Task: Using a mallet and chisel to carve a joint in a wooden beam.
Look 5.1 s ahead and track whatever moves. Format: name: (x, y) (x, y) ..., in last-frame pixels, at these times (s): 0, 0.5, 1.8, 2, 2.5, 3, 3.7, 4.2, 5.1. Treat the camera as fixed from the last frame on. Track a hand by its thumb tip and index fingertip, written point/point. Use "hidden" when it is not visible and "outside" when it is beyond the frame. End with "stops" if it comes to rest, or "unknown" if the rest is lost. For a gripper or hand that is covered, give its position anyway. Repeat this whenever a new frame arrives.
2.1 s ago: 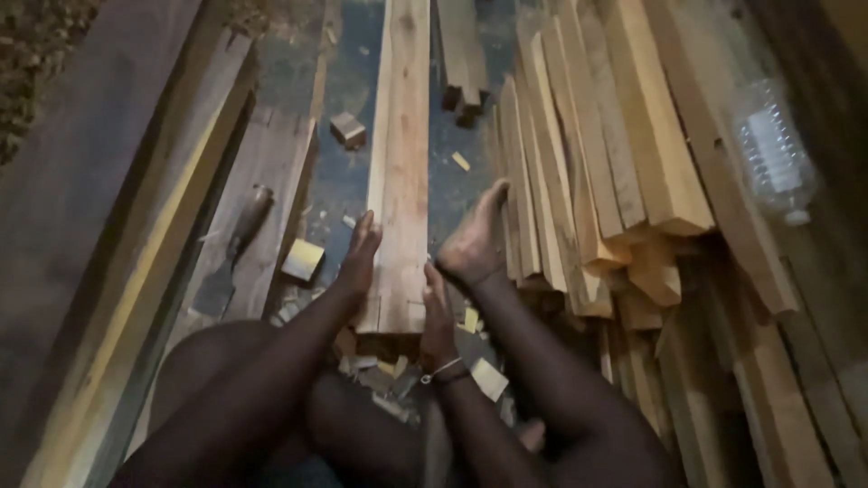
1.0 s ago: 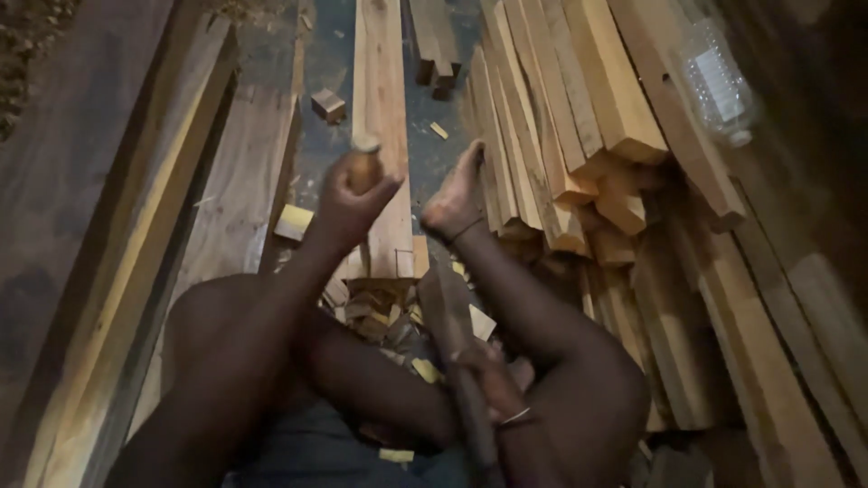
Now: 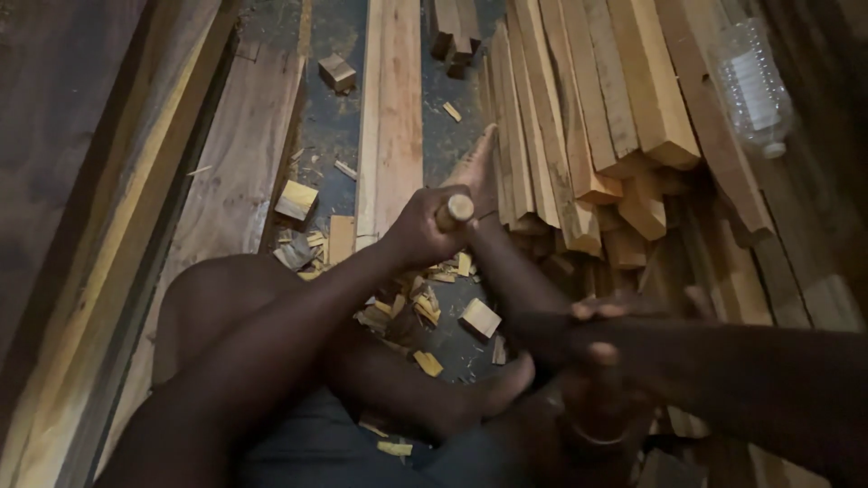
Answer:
wooden-handled chisel: (450, 216) (454, 211) (414, 192) (397, 182) (394, 186) (433, 204) (423, 203) (417, 202) (418, 209)
dark wooden mallet: (705, 369) (739, 192) (547, 284) (545, 284) (527, 279) (697, 261) (477, 187) (579, 141) (464, 198)
left hand: (475, 226)/(467, 219) (479, 223)/(468, 220) (436, 198)/(420, 196) (425, 177)/(410, 187) (421, 179)/(406, 190) (458, 208)/(443, 213) (444, 209)/(442, 195) (440, 213)/(430, 216) (441, 209)/(445, 207)
right hand: (608, 331)/(643, 301) (550, 242)/(574, 198) (501, 307)/(513, 292) (499, 314)/(514, 297) (482, 319)/(503, 299) (671, 259)/(641, 229) (495, 221)/(517, 185) (499, 215)/(543, 173) (510, 206)/(518, 191)

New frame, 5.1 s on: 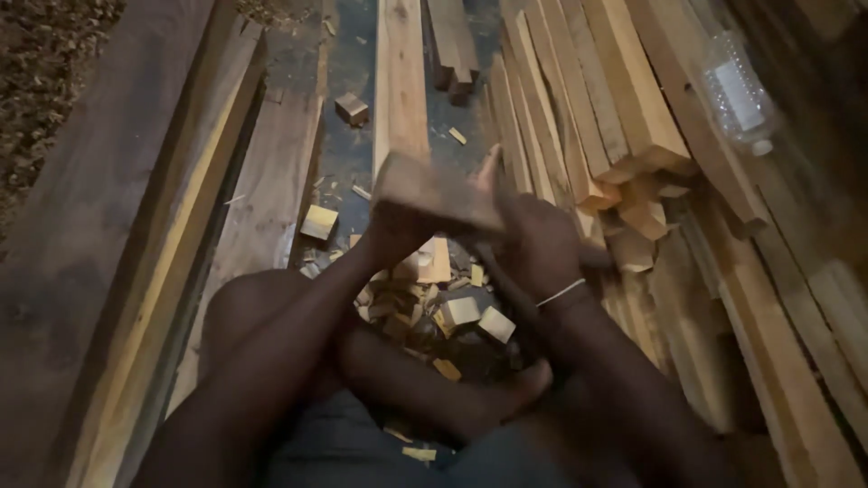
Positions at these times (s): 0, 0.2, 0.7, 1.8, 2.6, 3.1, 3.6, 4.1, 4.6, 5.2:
wooden-handled chisel: (413, 221) (414, 222) (420, 232) (451, 219) (453, 222) (452, 209) (455, 215) (451, 227) (458, 222) (449, 216)
dark wooden mallet: (454, 206) (530, 158) (586, 272) (550, 289) (532, 289) (530, 288) (536, 283) (499, 201) (711, 186) (691, 171)
left hand: (437, 219)/(441, 218) (436, 231)/(430, 229) (431, 235)/(420, 233) (475, 241)/(464, 231) (474, 243)/(461, 235) (472, 231)/(466, 220) (477, 239)/(468, 227) (478, 239)/(476, 214) (469, 241)/(470, 231) (465, 236)/(458, 228)
right hand: (499, 211)/(506, 196) (492, 231)/(511, 201) (514, 311)/(519, 308) (509, 309)/(517, 302) (494, 311)/(498, 306) (493, 312)/(499, 305) (494, 310)/(506, 297) (531, 246)/(553, 201) (600, 222)/(649, 192) (580, 235)/(600, 213)

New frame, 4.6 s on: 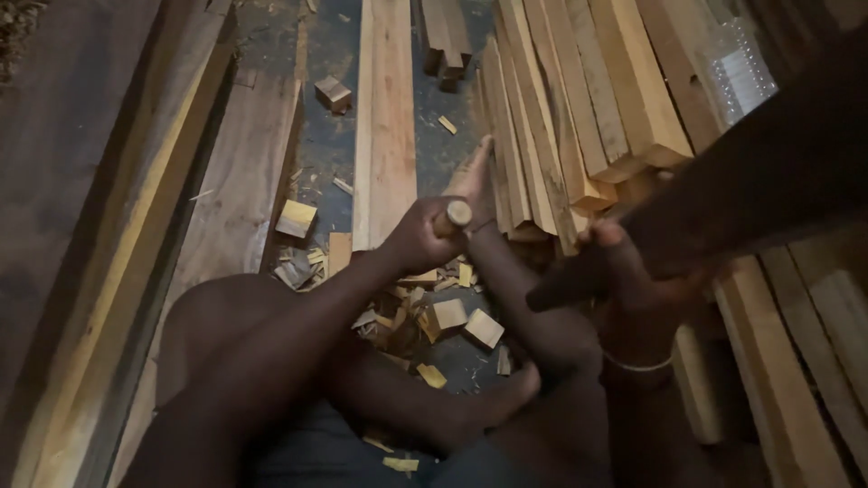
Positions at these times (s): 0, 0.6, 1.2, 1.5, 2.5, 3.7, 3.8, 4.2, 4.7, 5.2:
wooden-handled chisel: (450, 220) (441, 213) (440, 217) (441, 218) (447, 223) (432, 220) (431, 209) (448, 224) (437, 227) (419, 190)
dark wooden mallet: (726, 190) (704, 173) (711, 148) (474, 200) (499, 178) (612, 143) (752, 183) (754, 260) (748, 210) (526, 307)
left hand: (462, 239)/(463, 230) (458, 234)/(451, 225) (460, 237)/(450, 228) (460, 234)/(458, 226) (460, 240)/(457, 233) (451, 238)/(448, 231) (450, 225)/(440, 223) (466, 233)/(458, 229) (455, 240)/(445, 235) (444, 197)/(434, 196)
right hand: (605, 226)/(657, 194) (583, 239)/(604, 215) (525, 231)/(571, 187) (516, 238)/(532, 192) (541, 226)/(573, 191) (549, 232)/(582, 208) (599, 225)/(632, 216) (644, 253)/(673, 208) (597, 214)/(605, 206) (483, 338)/(506, 319)

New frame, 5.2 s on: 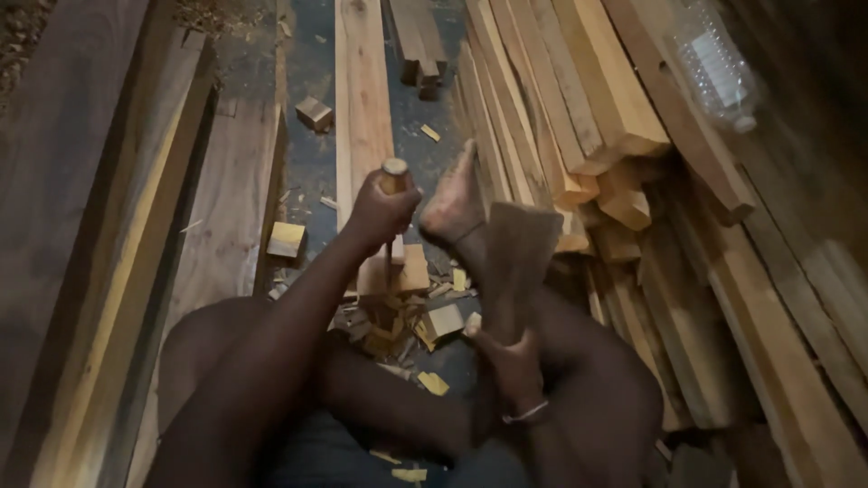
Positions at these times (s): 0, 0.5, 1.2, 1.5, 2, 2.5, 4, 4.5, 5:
wooden-handled chisel: (392, 187) (416, 208) hidden hidden hidden hidden (405, 215) (422, 234) (407, 220)
dark wooden mallet: (513, 291) (628, 178) (461, 207) (445, 228) (471, 223) (477, 236) (670, 202) (625, 184) (553, 253)
left hand: (417, 192)/(408, 192) (437, 221)/(432, 217) (436, 241)/(437, 234) (438, 241)/(442, 234) (436, 232)/(435, 232) (435, 242)/(445, 228) (427, 227)/(425, 220) (433, 247)/(434, 238) (424, 232)/(415, 228)
right hand: (472, 327)/(494, 306) (507, 262)/(545, 235) (473, 265)/(509, 217) (468, 263)/(501, 216) (483, 265)/(522, 216) (485, 285)/(519, 238) (523, 268)/(560, 247) (508, 259)/(547, 233) (487, 307)/(512, 281)

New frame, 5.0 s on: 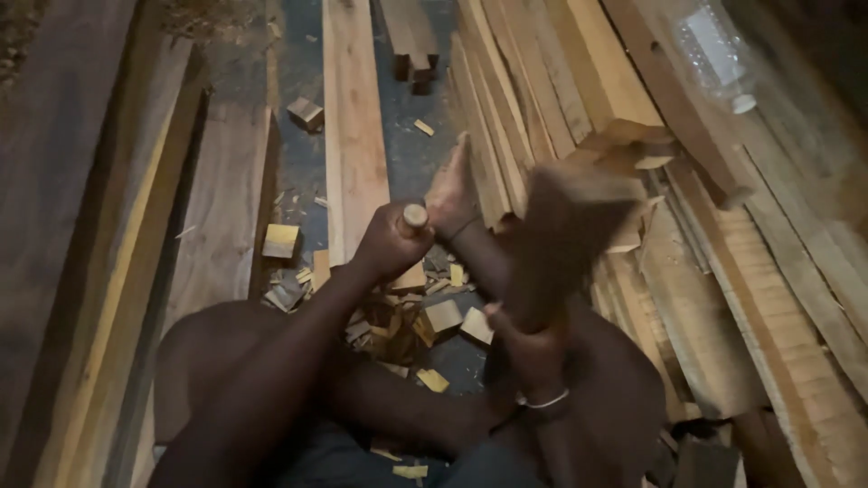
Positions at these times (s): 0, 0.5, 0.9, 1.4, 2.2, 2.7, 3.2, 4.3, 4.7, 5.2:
wooden-handled chisel: (411, 221) (398, 230) (366, 184) (325, 202) (310, 213) (311, 214) (311, 210) (326, 203) (328, 210) (316, 209)
dark wooden mallet: (559, 251) (470, 236) (476, 294) (453, 307) stops
left hand: (429, 232)/(419, 228) (425, 238)/(424, 232) (394, 184)/(383, 176) (363, 203)/(342, 205) (349, 203)/(333, 212) (351, 205)/(336, 215) (351, 201)/(337, 211) (361, 199)/(348, 207) (361, 204)/(348, 212) (355, 203)/(342, 209)
right hand: (494, 306)/(518, 280) (478, 292)/(500, 246) (457, 321)/(467, 308) (439, 326)/(443, 323) stops

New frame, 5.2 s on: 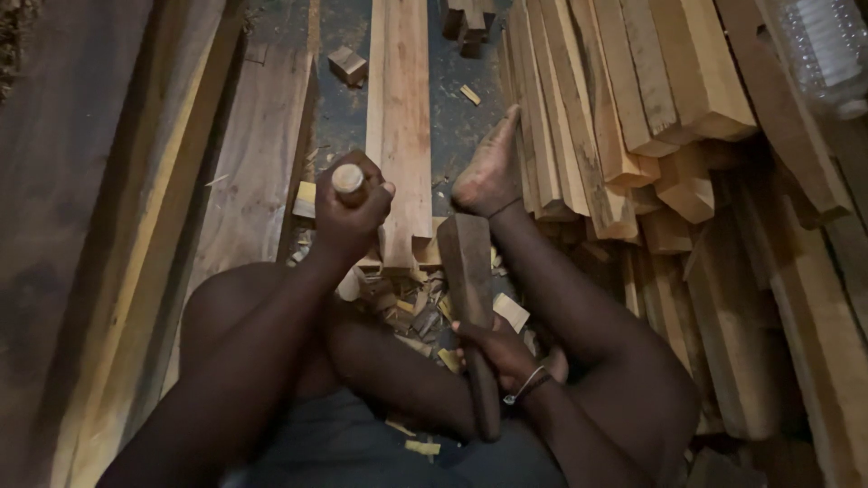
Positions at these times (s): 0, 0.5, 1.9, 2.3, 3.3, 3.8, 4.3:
wooden-handled chisel: (350, 188) (347, 188) (353, 193) (351, 185) (354, 182) (375, 188) hidden
dark wooden mallet: (471, 305) (472, 305) (472, 308) (470, 308) (474, 308) (495, 250) (423, 165)
left hand: (391, 186)/(377, 191) (387, 183)/(373, 191) (391, 190)/(379, 195) (391, 183)/(377, 189) (393, 184)/(380, 188) (404, 189)/(390, 193) (410, 185)/(399, 184)
right hand: (455, 325)/(463, 316) (454, 325)/(464, 318) (454, 325)/(465, 317) (455, 326)/(461, 317) (461, 325)/(467, 318) (477, 299)/(495, 272) (459, 218)/(491, 165)

